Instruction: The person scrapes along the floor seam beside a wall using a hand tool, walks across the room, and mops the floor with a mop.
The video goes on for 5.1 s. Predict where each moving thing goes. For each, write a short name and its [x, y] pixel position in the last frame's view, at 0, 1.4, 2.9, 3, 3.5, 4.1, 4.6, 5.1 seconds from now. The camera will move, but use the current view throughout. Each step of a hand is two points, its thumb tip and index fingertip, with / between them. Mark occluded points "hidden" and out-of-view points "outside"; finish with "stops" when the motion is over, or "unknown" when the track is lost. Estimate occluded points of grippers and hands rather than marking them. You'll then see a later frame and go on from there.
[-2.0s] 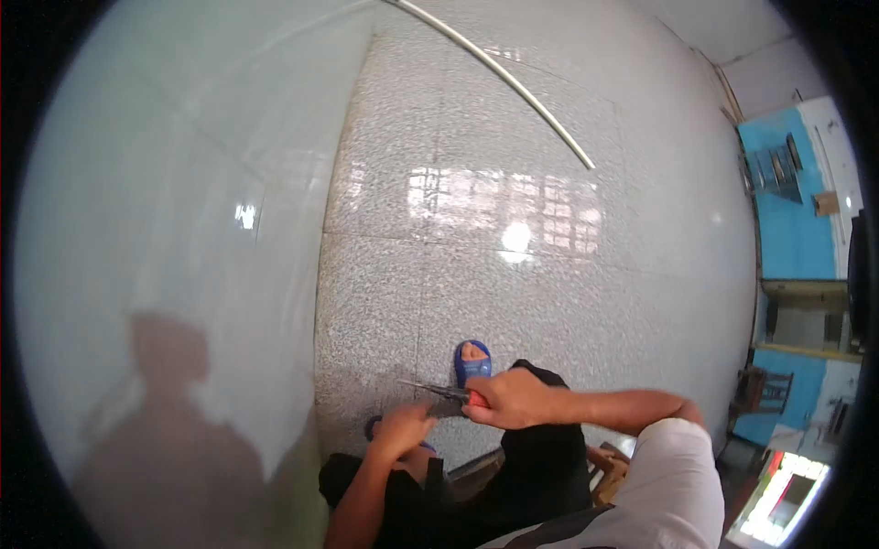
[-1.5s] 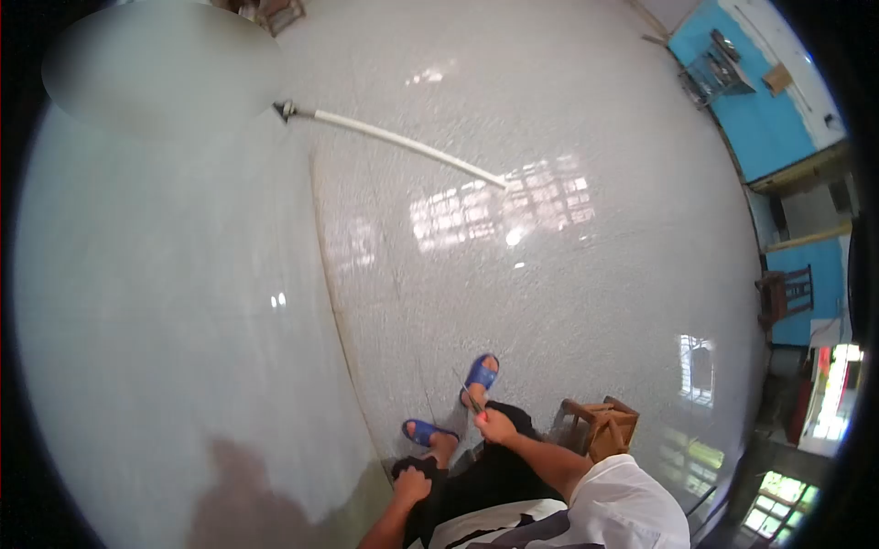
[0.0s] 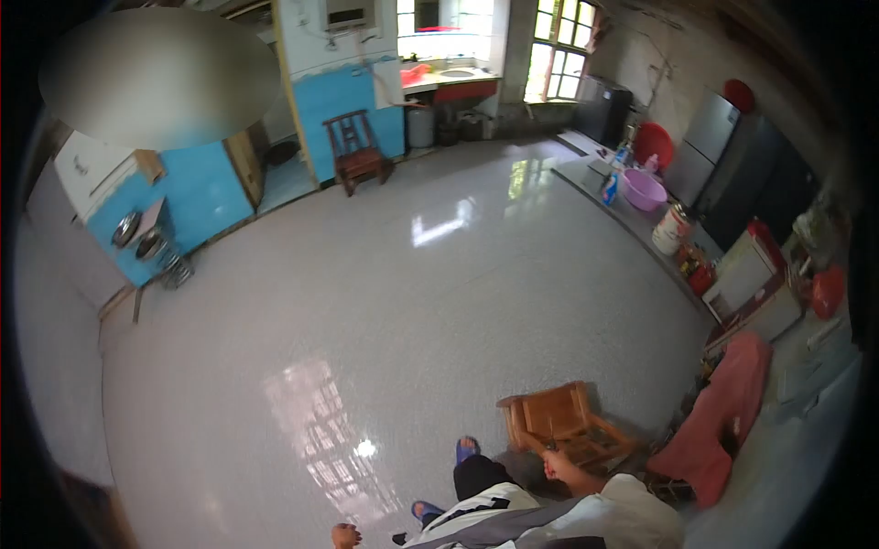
red-handled scissors: [552, 443] [523, 286] [517, 157] [514, 140] [472, 102] [437, 93] [400, 90] [398, 88]
left hand: [355, 530]/[357, 528] [394, 238]/[393, 244] [444, 155]/[444, 159] [449, 154]/[448, 158] [450, 140]/[449, 144] [451, 143]/[454, 144] [473, 159]/[473, 164] [443, 145]/[444, 148]
right hand: [540, 456]/[543, 460] [515, 287]/[515, 288] [514, 157]/[514, 158] [511, 140]/[510, 142] [472, 101]/[471, 103] [438, 91]/[435, 90] [401, 90]/[399, 91] [402, 88]/[398, 85]

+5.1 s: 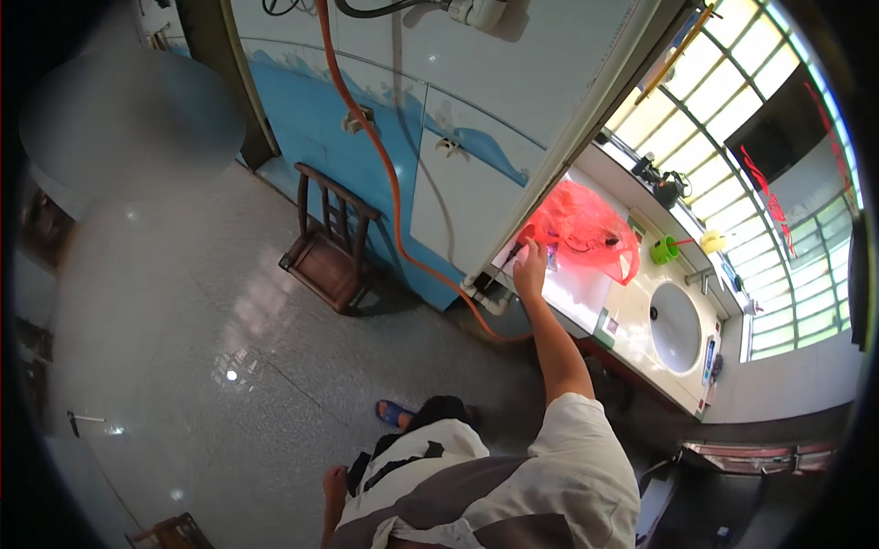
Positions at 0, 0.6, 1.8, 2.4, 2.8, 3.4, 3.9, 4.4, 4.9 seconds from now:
left hand: [345, 470]/[345, 470] [309, 419]/[314, 421] [178, 384]/[181, 385] [175, 414]/[178, 414] [120, 417]/[125, 418] [112, 423]/[115, 423] [99, 438]/[103, 439] [94, 443]/[100, 449] [97, 449]/[102, 458]
right hand: [522, 259]/[527, 241] [446, 344]/[447, 348] [193, 305]/[197, 306] [108, 348]/[112, 348] [120, 322]/[124, 323] [90, 349]/[93, 348] [81, 388]/[84, 387] [88, 399]/[91, 397] [109, 413]/[108, 406]

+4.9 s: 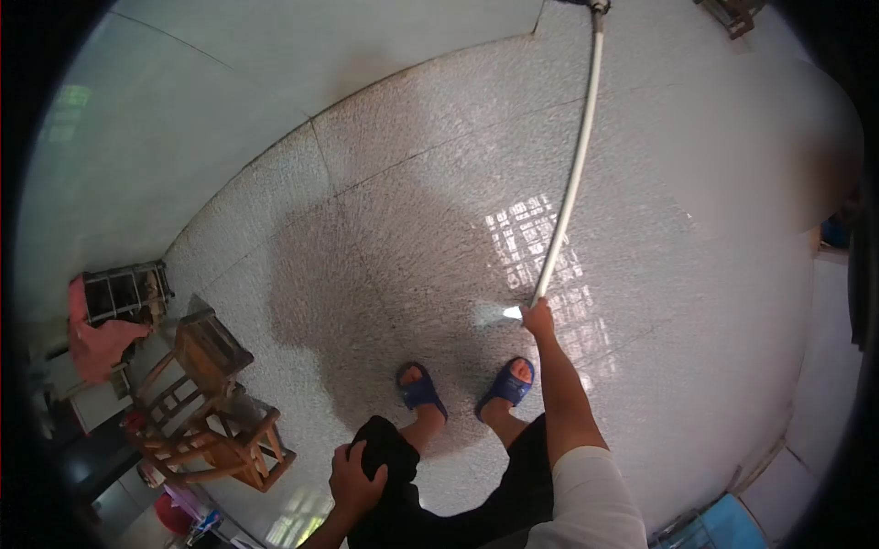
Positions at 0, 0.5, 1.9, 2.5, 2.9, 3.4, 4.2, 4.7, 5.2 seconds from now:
white-handled mop with dark strands: [586, 124] [559, 142] hidden [35, 333] [220, 93] [103, 231] hidden [74, 293] [83, 321]
left hand: [386, 471]/[362, 445] [389, 461]/[371, 437] [140, 548]/[152, 548] [120, 523]/[115, 511] [117, 437]/[120, 420] [89, 443]/[94, 430] unknown
right hand: [522, 308]/[541, 303] [471, 336]/[482, 346] [139, 417]/[150, 424] [136, 356]/[137, 368] [230, 184]/[240, 198] [154, 284]/[161, 292] [92, 380]/[93, 386] [145, 304]/[148, 312] [139, 312]/[141, 319]

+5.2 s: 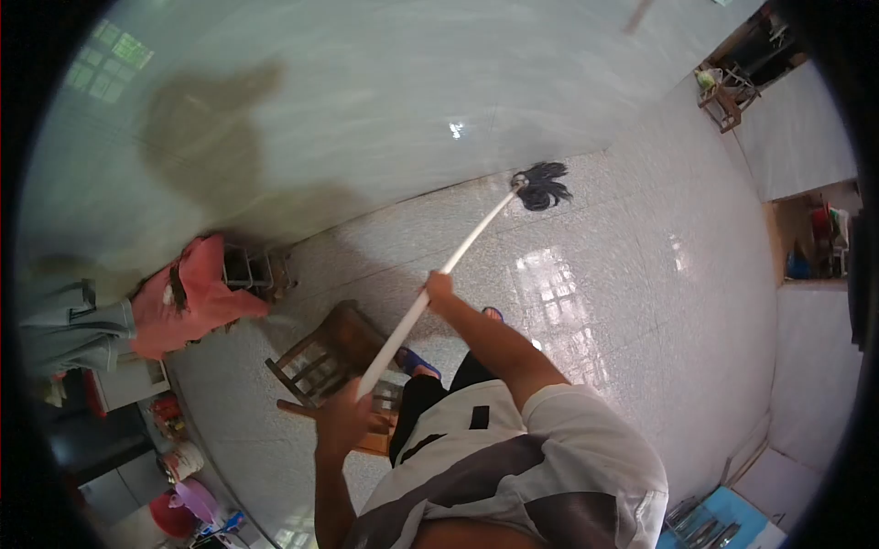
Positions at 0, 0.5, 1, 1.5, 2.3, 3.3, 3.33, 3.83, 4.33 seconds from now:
white-handled mop with dark strands: [455, 258] [296, 329] [291, 337] [372, 306] [264, 357] [322, 336] [323, 332] [275, 348] [276, 338]
left hand: [368, 399]/[361, 383] [280, 502]/[262, 487] [279, 488]/[260, 470] [296, 467]/[283, 446] [260, 501]/[250, 491] [272, 486]/[263, 470] [277, 485]/[267, 469] [264, 503]/[254, 493] [235, 499]/[220, 472]
right hand: [429, 272]/[425, 277] [289, 359]/[289, 363] [287, 345]/[289, 354] [356, 323]/[356, 327] [271, 377]/[275, 380] [315, 357]/[322, 362] [318, 356]/[324, 361] [288, 389]/[292, 388] [267, 354]/[271, 364]

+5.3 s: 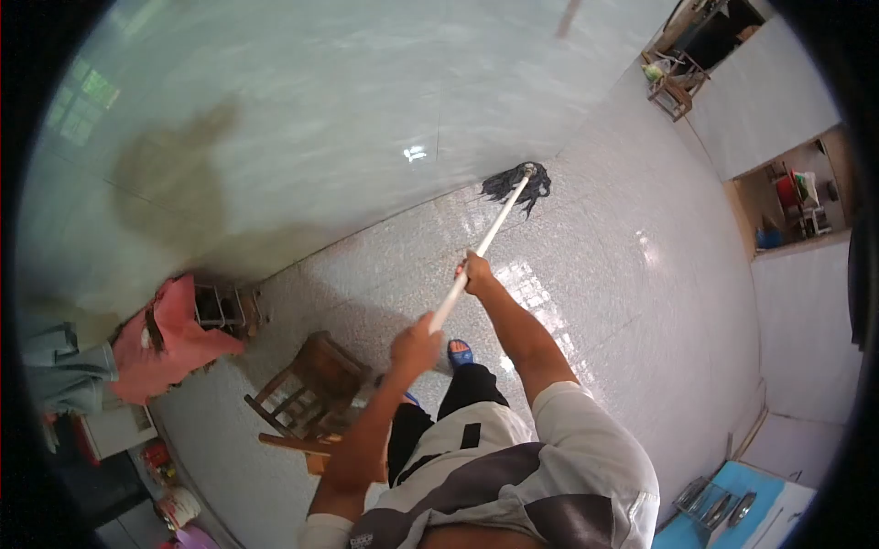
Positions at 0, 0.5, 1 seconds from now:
white-handled mop with dark strands: [488, 240] [369, 317] [323, 328]
left hand: [436, 333]/[429, 320] [289, 468]/[284, 456] [226, 471]/[224, 474]
right hand: [466, 251]/[461, 259] [320, 378]/[320, 386] [276, 381]/[276, 385]

